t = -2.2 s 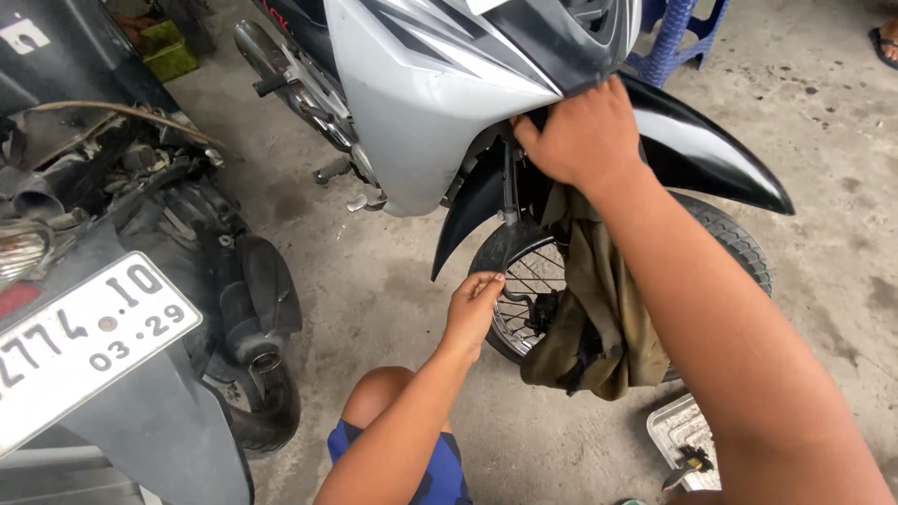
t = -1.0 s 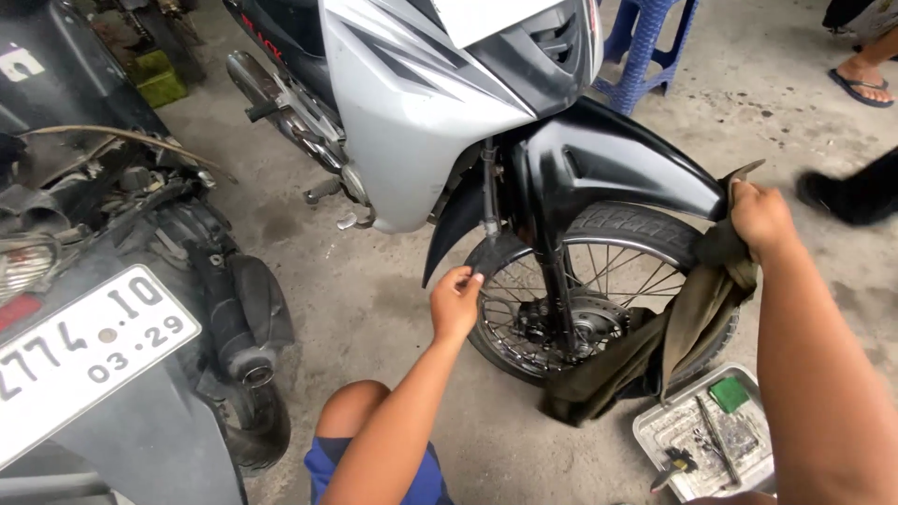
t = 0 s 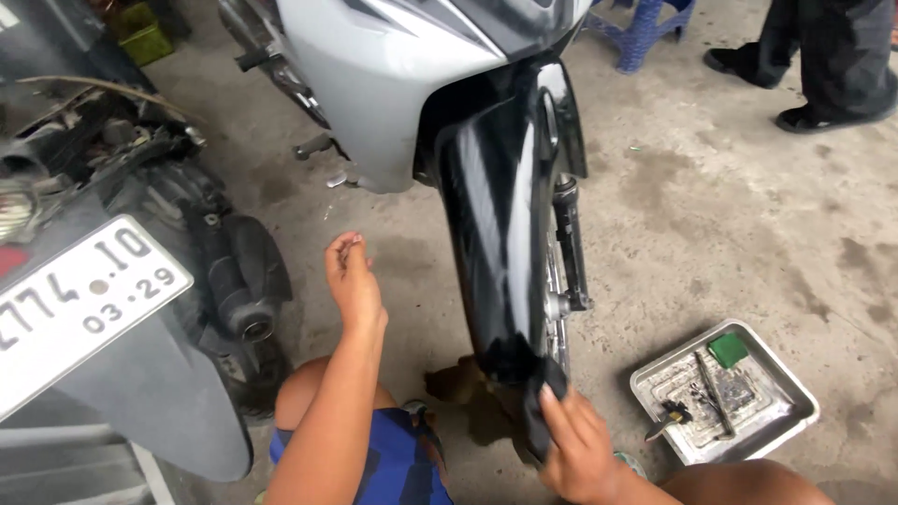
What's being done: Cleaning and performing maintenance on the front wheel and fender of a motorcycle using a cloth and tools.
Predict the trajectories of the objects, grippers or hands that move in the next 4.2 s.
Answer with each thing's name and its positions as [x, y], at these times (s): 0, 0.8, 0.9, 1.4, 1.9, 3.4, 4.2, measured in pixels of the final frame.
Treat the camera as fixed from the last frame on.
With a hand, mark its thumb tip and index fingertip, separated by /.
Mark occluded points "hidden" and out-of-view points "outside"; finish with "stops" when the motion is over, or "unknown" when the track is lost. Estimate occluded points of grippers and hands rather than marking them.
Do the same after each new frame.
olive green cloth: [505, 403] [627, 356] [583, 364] [555, 240] [539, 225] [565, 199] [559, 245]
motorcycle front wheel with black fender: [498, 210] [486, 196] [474, 190] [480, 200] [469, 203] [490, 192] [490, 192]
left hand: [353, 242]/[354, 237] [507, 280]/[504, 237] [485, 256]/[486, 238] [478, 251]/[465, 236] [468, 253]/[462, 226] [450, 221]/[447, 204] [461, 218]/[461, 197]
right hand: [558, 442]/[547, 396] [632, 193]/[630, 93] [513, 195]/[498, 154] [529, 67]/[524, 63] [488, 82]/[508, 101] [584, 109]/[582, 82] [544, 204]/[544, 193]

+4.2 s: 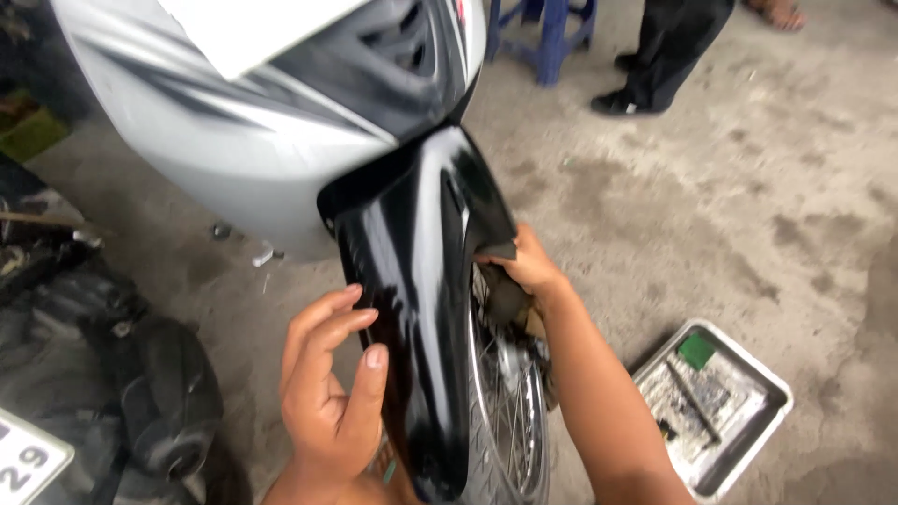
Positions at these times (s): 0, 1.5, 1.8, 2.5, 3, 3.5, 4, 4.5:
olive green cloth: [508, 299] [556, 323] [555, 325] [515, 305] [505, 307] [513, 295] [543, 314] [513, 305]
left hand: [372, 350]/[371, 318] [392, 377]/[363, 322] [381, 388]/[347, 331] [386, 380]/[359, 321] [430, 419]/[405, 355] [410, 423]/[385, 355] [369, 400]/[347, 348] [349, 423]/[328, 368]
right hand: [484, 258]/[481, 246] [488, 248]/[517, 263] [493, 250]/[486, 244] [478, 256]/[476, 243] [477, 254]/[492, 254] [488, 250]/[480, 233] [482, 264]/[514, 257] [518, 278]/[512, 272]

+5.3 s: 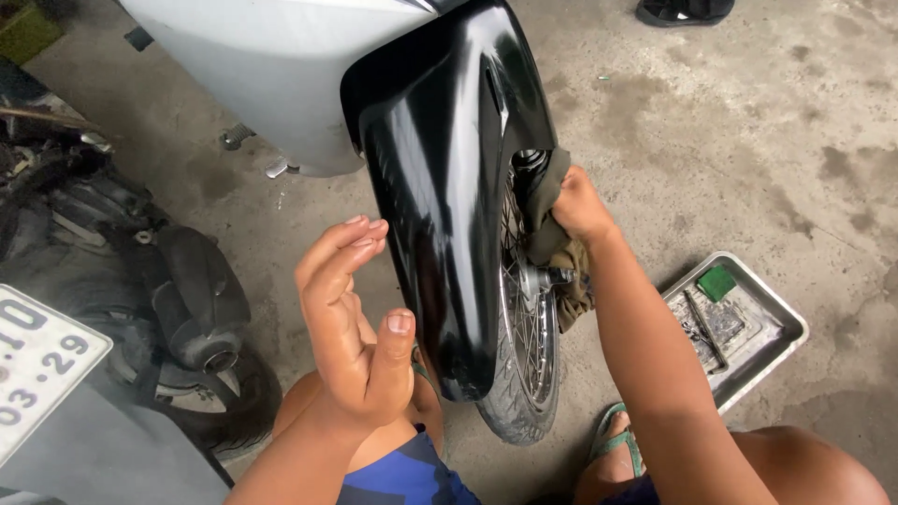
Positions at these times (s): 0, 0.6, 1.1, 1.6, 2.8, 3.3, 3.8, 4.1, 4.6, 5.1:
olive green cloth: [553, 231] [554, 235] [550, 201] [547, 190] [574, 250] [570, 241] [572, 272] [574, 266] stops
left hand: [393, 312]/[373, 251] [384, 315]/[366, 251] [392, 317]/[374, 251] [416, 317]/[398, 252] [412, 300]/[397, 238] [427, 318]/[410, 254] [416, 311]/[396, 246] [410, 297]/[400, 239] [441, 298]/[427, 237] [451, 304]/[436, 246]
right hand: [552, 174]/[546, 183] [557, 209]/[544, 226] [538, 200]/[545, 203] [525, 190]/[534, 191] [557, 243]/[558, 219] [554, 235]/[543, 226] [577, 283]/[565, 278] [577, 273]/[564, 255] [559, 260]/[553, 253] [529, 237]/[536, 198]

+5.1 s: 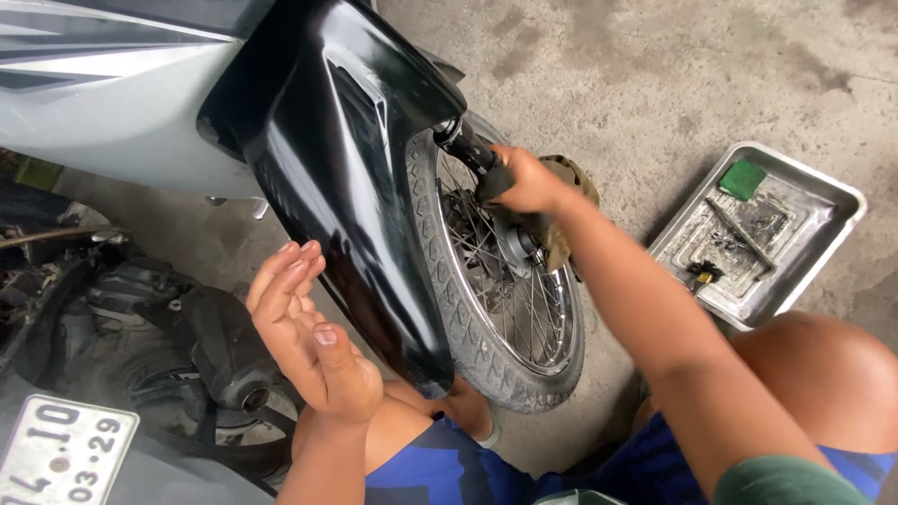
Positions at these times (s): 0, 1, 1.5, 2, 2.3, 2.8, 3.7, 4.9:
olive green cloth: [547, 208] [535, 189] [486, 163] [546, 185] [537, 167] [414, 69] [525, 96] [477, 64]
motorcycle front wheel with black fender: [337, 175] [337, 175] [337, 175] [337, 175] [337, 175] [347, 194] [342, 168] [342, 168]
left hand: [318, 327]/[304, 269] [288, 382]/[274, 306] [277, 387]/[272, 306] [252, 395]/[248, 310] [311, 395]/[284, 305] [400, 328]/[397, 261] [328, 225]/[301, 196] [298, 260]/[299, 249]
right hand: [494, 199]/[490, 157] [545, 177]/[534, 187] [454, 137]/[453, 136] [495, 160]/[489, 165] [502, 153]/[509, 137] [394, 33]/[379, 35] [510, 55]/[500, 58] [424, 63]/[430, 68]

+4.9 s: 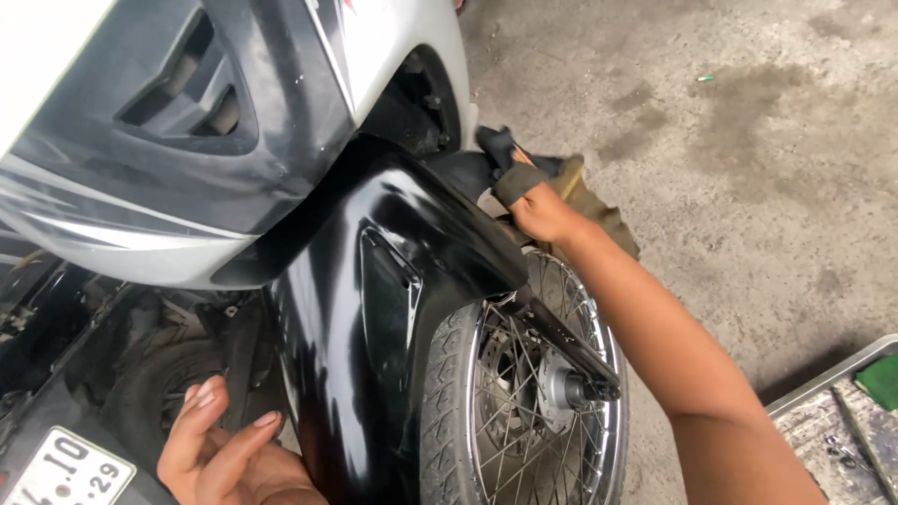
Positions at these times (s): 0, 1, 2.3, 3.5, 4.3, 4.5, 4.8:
olive green cloth: [561, 189] [591, 210] [498, 174] [411, 150] [431, 153] [481, 152] [553, 209]
left hand: [243, 490]/[279, 420] [247, 486]/[274, 415] [267, 450]/[287, 396] [283, 408]/[310, 394] [289, 441]/[318, 391] [290, 444]/[317, 395] [280, 504]/[309, 389]
right hand: [501, 176]/[508, 181] [471, 144]/[466, 170] [506, 179]/[492, 152] [408, 154]/[395, 175] [438, 142]/[442, 174] [485, 149]/[478, 177] [544, 165]/[531, 190]

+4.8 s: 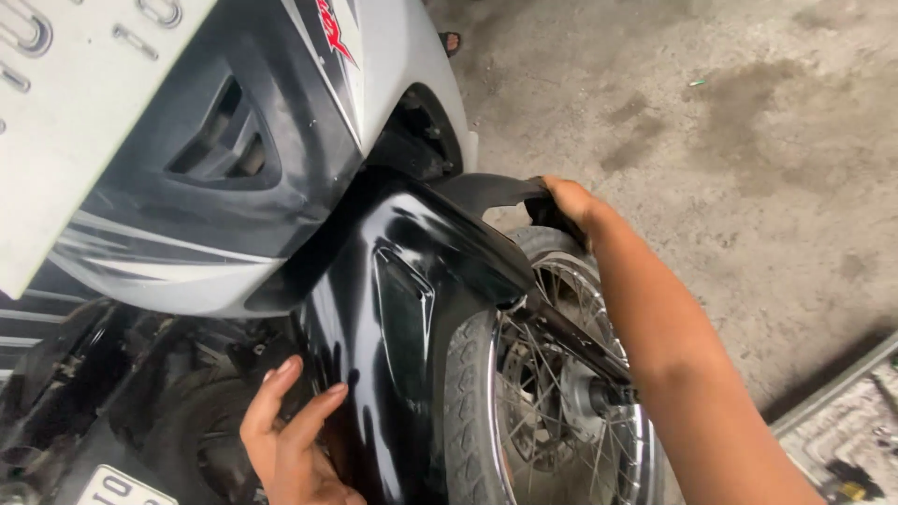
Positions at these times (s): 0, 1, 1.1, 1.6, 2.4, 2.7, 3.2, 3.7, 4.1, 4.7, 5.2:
olive green cloth: [558, 217] [687, 305] [678, 327] [625, 360] [612, 346] [610, 341] [640, 361] [635, 392] [637, 405] [667, 373] [654, 392]
left hand: [319, 487]/[338, 390] outside outside outside/[262, 460] [279, 408]/[329, 391] [297, 396]/[344, 381] [313, 400]/[364, 389] stops
right hand: [545, 176]/[536, 202] [724, 257]/[710, 255] [697, 262]/[686, 259] [592, 281]/[589, 271] [587, 258]/[584, 253] [583, 301]/[583, 293] [609, 359]/[624, 374] [585, 336]/[598, 316] [574, 345]/[602, 323] [621, 394]/[637, 366] [682, 388]/[673, 379]

